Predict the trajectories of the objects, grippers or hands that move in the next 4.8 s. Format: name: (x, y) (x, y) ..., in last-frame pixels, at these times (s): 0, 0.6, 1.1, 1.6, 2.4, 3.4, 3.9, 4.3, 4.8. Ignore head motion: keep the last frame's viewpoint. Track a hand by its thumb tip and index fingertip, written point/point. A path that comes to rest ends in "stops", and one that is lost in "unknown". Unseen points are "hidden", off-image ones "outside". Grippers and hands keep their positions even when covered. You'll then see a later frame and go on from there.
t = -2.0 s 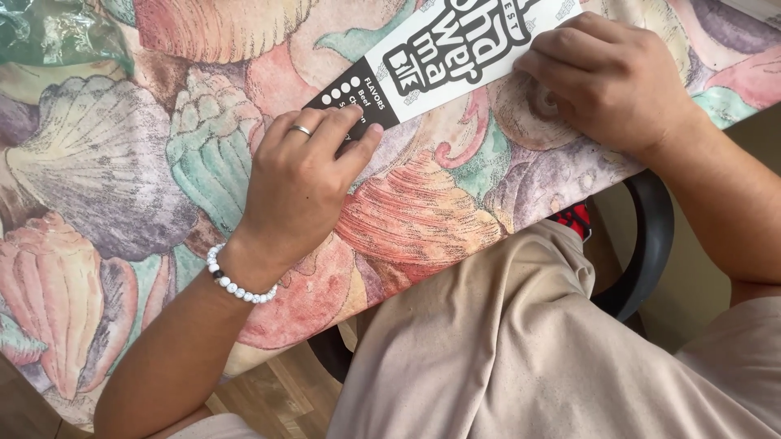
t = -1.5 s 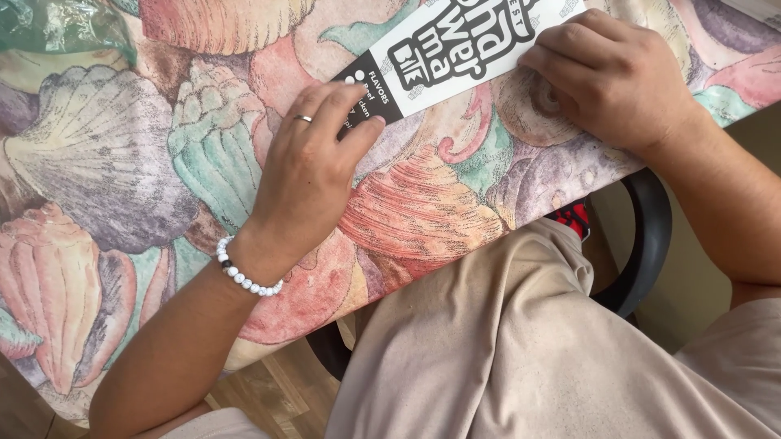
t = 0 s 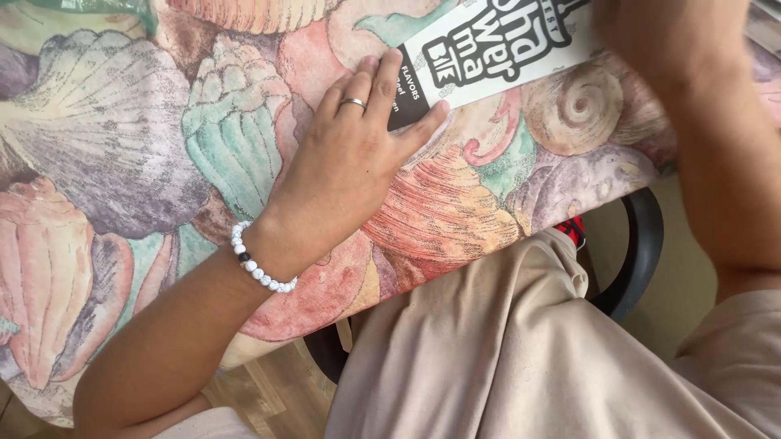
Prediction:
folded black-and-white shawarma wrapper: (478, 51) (486, 57) (469, 51) (495, 42) (490, 43) (481, 17) hidden hidden hidden
left hand: (373, 137)/(443, 102) (357, 130)/(416, 103) (351, 128)/(434, 107) (365, 132)/(434, 103) (386, 114)/(404, 93) (380, 25)/(378, 4) outside outside outside
right hand: (583, 12)/(590, 39) (605, 63)/(575, 69) (502, 25)/outside (536, 89)/(535, 76) (535, 7)/outside outside unknown

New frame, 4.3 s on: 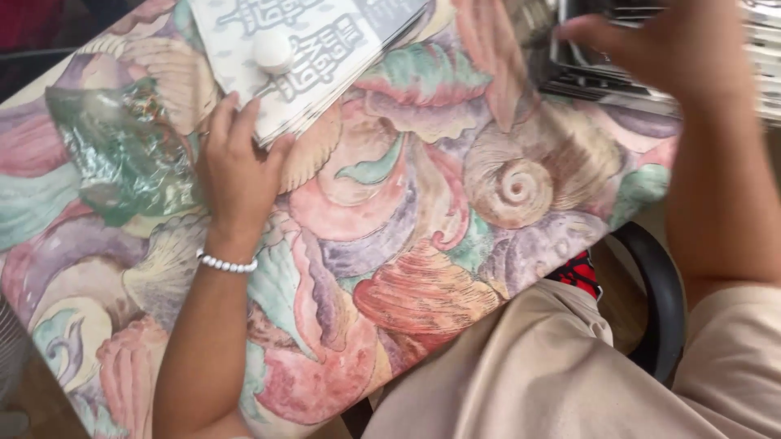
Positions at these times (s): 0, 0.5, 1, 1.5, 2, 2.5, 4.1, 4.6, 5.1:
white printed shawarma wrapper sheet: (305, 39) (305, 39) (302, 44) (303, 43) (264, 84) (266, 80) (277, 91) (291, 103) (306, 116)
left hand: (291, 139)/(259, 102) (277, 129)/(266, 116) (269, 108)/(266, 115) (273, 117)/(237, 111) (266, 116)/(248, 105) (263, 108)/(260, 109) (262, 107)/(250, 126) (252, 96)/(241, 85) (220, 80)/(225, 83)

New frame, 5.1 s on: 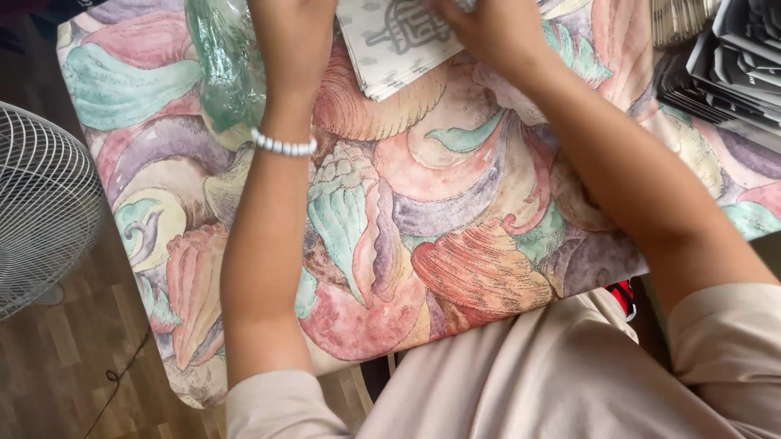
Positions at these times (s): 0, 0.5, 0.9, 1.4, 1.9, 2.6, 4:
white printed shawarma wrapper sheet: (420, 66) (434, 83) (442, 50) (441, 72) (455, 89) (451, 76) (440, 74)
left hand: (361, 9)/(362, 13) (363, 148)/(373, 135) (328, 106)/(326, 78) (361, 107)/(355, 84) (365, 108)/(370, 114) (369, 114)/(363, 91) (372, 118)/(367, 101)
right hand: outside (529, 37)/(537, 26) (539, 65)/(541, 46) (548, 56)/(573, 11) (554, 41)/(576, 18) (547, 57)/(566, 22) unknown

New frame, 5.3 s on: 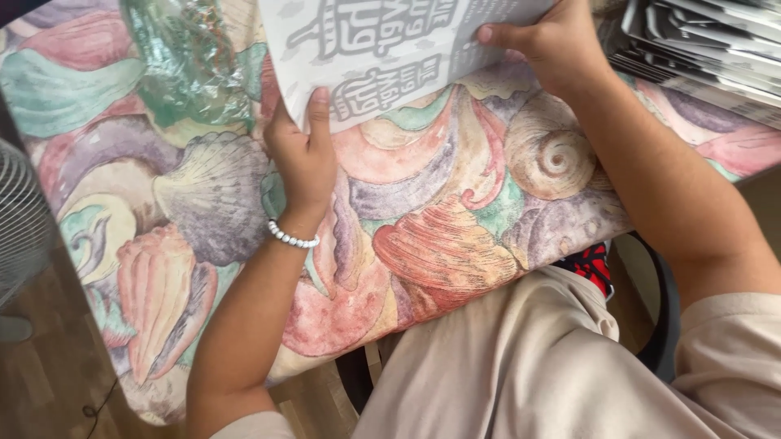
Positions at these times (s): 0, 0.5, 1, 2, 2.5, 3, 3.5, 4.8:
white printed shawarma wrapper sheet: (390, 43) (385, 41) (406, 146) (434, 185) (443, 177) (440, 178) (436, 181) (444, 185)
left hand: (322, 92)/(320, 73) (320, 87)/(321, 76) (364, 196)/(364, 230) (349, 130)/(354, 121) (348, 128)/(352, 125) (355, 129)/(349, 128) (350, 132)/(349, 142) (361, 152)/(378, 121)

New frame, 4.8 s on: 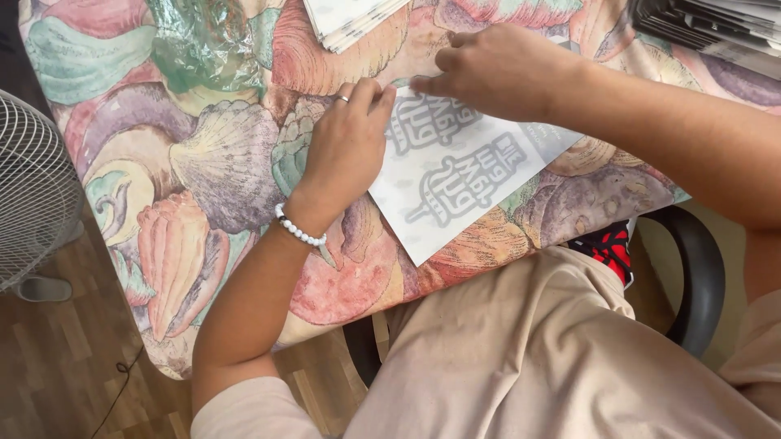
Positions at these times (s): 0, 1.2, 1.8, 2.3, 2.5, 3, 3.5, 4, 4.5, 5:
white printed shawarma wrapper sheet: (458, 156) (469, 152) (477, 148) (453, 147) (464, 137) (454, 148) (454, 149) (460, 145) (456, 148) (465, 144)
left hand: (372, 119)/(391, 87) (385, 112)/(428, 81) (393, 117)/(431, 80) (374, 118)/(394, 90) (360, 118)/(379, 91) (366, 116)/(392, 89) (369, 121)/(402, 83) (373, 118)/(419, 82) (382, 106)/(418, 80) (450, 106)/(437, 68)
right hand: (461, 82)/(413, 80) (541, 55)/(468, 74) (587, 60)/(566, 55) (466, 89)/(463, 80) (546, 65)/(544, 69) (444, 86)/(449, 93) (456, 79)/(458, 87) (521, 61)/(531, 64) (501, 72)/(506, 78) (550, 54)/(556, 67)

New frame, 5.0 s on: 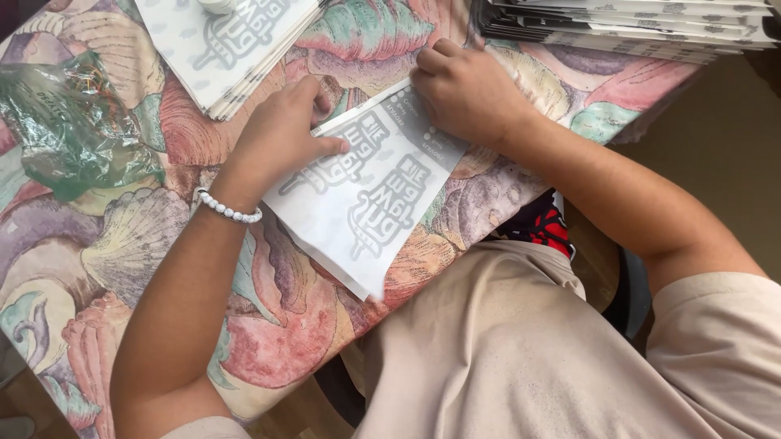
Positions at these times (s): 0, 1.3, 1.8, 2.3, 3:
white printed shawarma wrapper sheet: (372, 177) (376, 127) (377, 137) (361, 137) (378, 149)
left hand: (346, 148)/(323, 117) (243, 272)/(290, 170) (279, 160)/(275, 143) (272, 161)/(267, 145) (315, 217)/(320, 205)

